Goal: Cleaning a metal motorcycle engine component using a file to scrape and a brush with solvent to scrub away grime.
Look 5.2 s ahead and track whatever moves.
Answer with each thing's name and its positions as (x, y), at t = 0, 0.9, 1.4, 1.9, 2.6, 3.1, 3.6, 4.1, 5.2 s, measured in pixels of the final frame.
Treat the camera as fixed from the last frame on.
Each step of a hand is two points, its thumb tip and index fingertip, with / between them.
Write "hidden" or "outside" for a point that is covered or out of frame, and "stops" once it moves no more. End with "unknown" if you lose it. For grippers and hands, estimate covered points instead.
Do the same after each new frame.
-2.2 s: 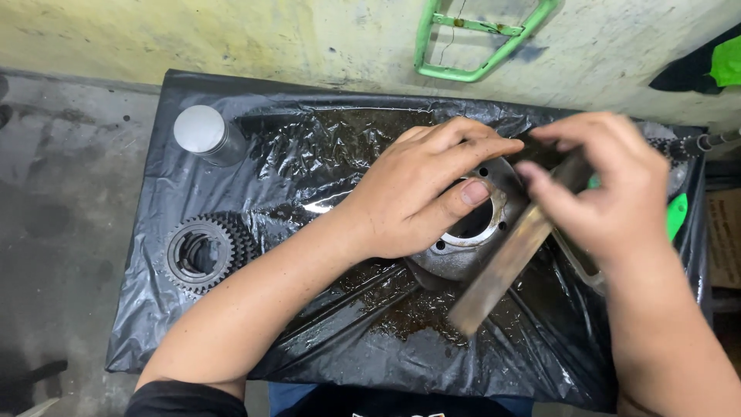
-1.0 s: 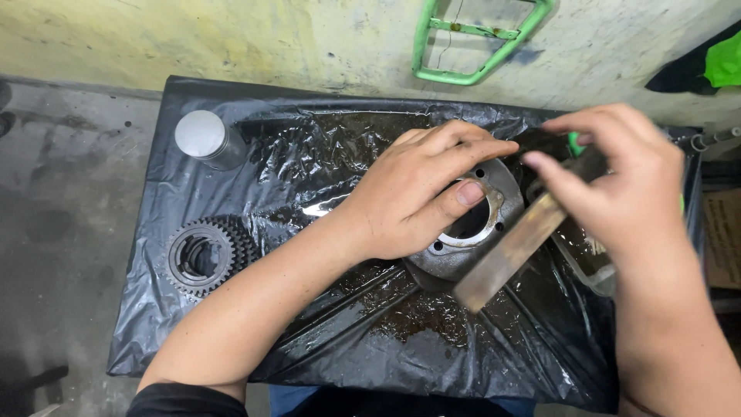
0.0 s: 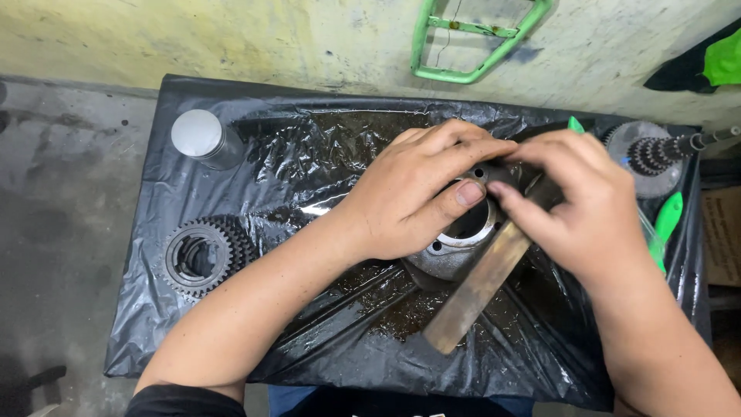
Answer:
long flat brown file: (500, 257) (554, 199) (532, 214) (526, 221) (543, 195) (529, 217) (513, 231) (508, 237) (526, 219)
right hand: (495, 185)/(512, 157) (565, 127)/(589, 104) (533, 144)/(552, 119) (527, 146)/(552, 144) (553, 130)/(573, 121) (534, 146)/(557, 114) (520, 159)/(536, 128) (523, 162)/(537, 130) (541, 146)/(557, 120)

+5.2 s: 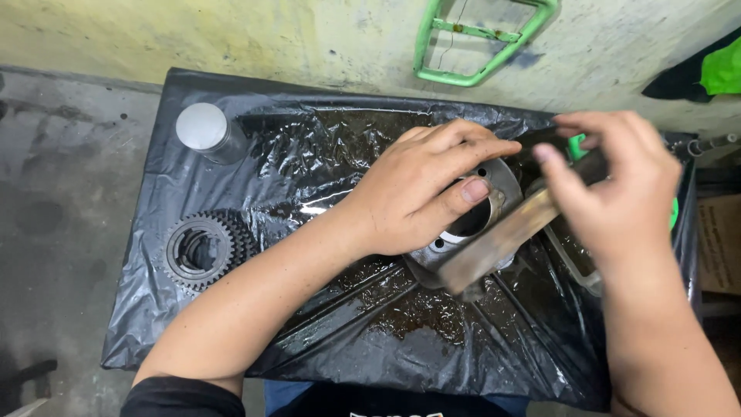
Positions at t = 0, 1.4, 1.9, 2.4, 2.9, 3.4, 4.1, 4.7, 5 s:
long flat brown file: (528, 220) (535, 213) (510, 234) (503, 239) (521, 218) (556, 190) (501, 244) (496, 251) (560, 187)
right hand: (544, 148)/(560, 123) (544, 136)/(552, 117) (518, 156)/(533, 131) (512, 159)/(524, 131) (540, 142)/(557, 114) (575, 123)/(592, 98) (520, 163)/(526, 135) (510, 168)/(521, 136) (583, 120)/(622, 74)

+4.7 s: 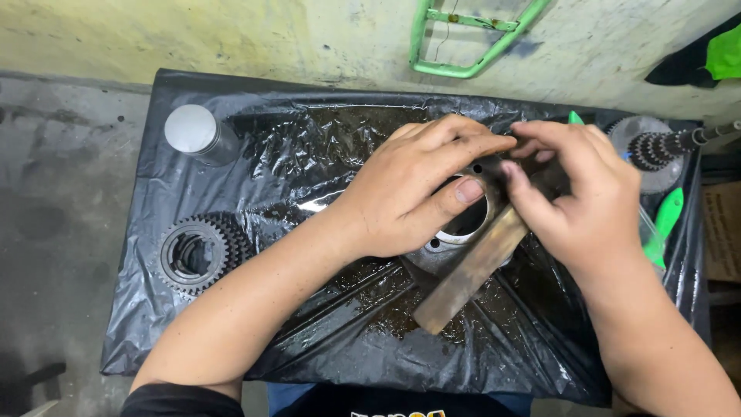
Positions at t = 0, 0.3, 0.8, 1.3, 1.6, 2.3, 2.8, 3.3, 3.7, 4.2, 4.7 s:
long flat brown file: (493, 249) (559, 181) (552, 189) (531, 211) (538, 195) (503, 235) (531, 202) (557, 181) (530, 212) (517, 228) (500, 237)
left hand: (477, 186)/(513, 141) (473, 182)/(515, 138) (474, 184)/(513, 138) (475, 184)/(512, 137) (475, 183)/(513, 138) (473, 184)/(511, 137) (475, 184)/(513, 139) (474, 184)/(514, 140) (474, 186)/(512, 141) (475, 185)/(510, 139) (475, 184)/(513, 122)
right hand: (506, 163)/(517, 130) (581, 110)/(622, 61) (571, 116)/(623, 57) (537, 137)/(570, 80) (559, 123)/(595, 75) (511, 156)/(523, 123) (549, 129)/(561, 104) (580, 108)/(589, 90) (537, 133)/(550, 111) (518, 149)/(532, 120) (512, 154)/(526, 127)

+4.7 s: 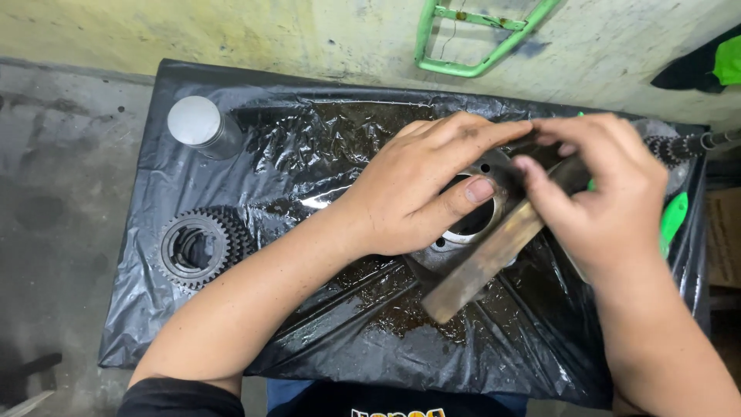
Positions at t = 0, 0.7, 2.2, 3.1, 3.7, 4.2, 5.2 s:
long flat brown file: (507, 239) (545, 203) (517, 227) (572, 176) (562, 181) (545, 200) (487, 257)
left hand: (489, 184)/(527, 123) (487, 182)/(524, 116) (487, 182)/(524, 134) stops
right hand: (523, 155)/(538, 128) (562, 124)/(574, 103) (526, 151)/(556, 104) (589, 106)/(625, 66) (579, 110)/(605, 76) (566, 123)/(578, 96) (500, 171)/(514, 150)

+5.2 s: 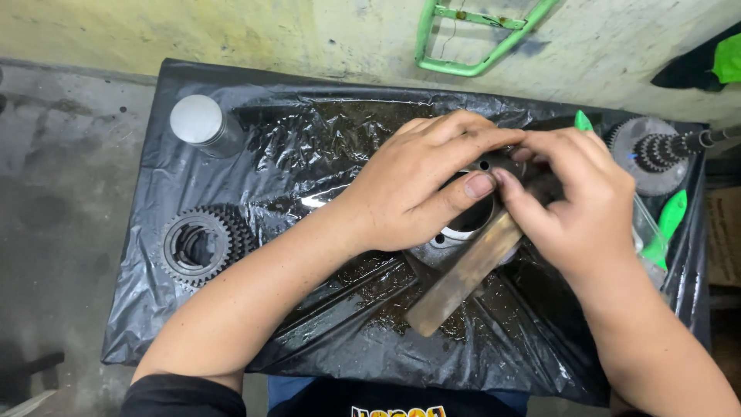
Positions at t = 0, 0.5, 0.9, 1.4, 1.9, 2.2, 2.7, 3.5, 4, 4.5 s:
long flat brown file: (487, 254) (515, 216) (553, 189) (526, 210) (486, 252) (541, 199) (542, 202) (553, 189) (560, 183) (565, 189)
right hand: (500, 169)/(514, 148) (540, 139)/(562, 102) (588, 115)/(619, 73) (556, 132)/(577, 92) (503, 166)/(521, 128) (572, 122)/(589, 84) (560, 124)/(581, 82) (578, 116)/(619, 71) (576, 112)/(630, 59) (579, 116)/(638, 56)

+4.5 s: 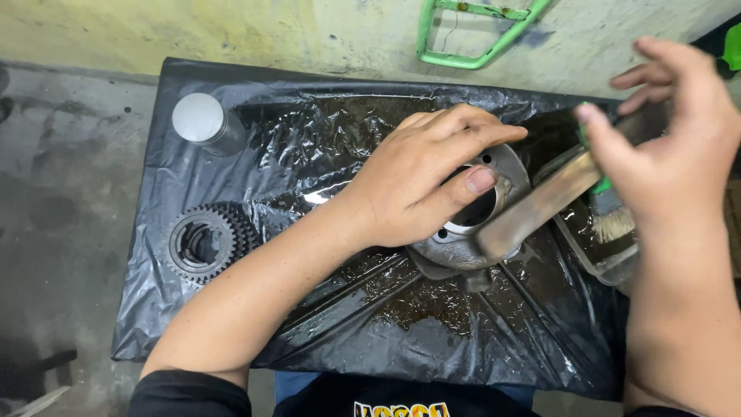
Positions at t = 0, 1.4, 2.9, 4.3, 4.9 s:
long flat brown file: (570, 182) (555, 184) (523, 219) (573, 167) (568, 171)
right hand: (583, 108)/(643, 45) (573, 112)/(617, 65) (534, 134)/(554, 105) (597, 95)/(624, 64) (592, 101)/(635, 46)

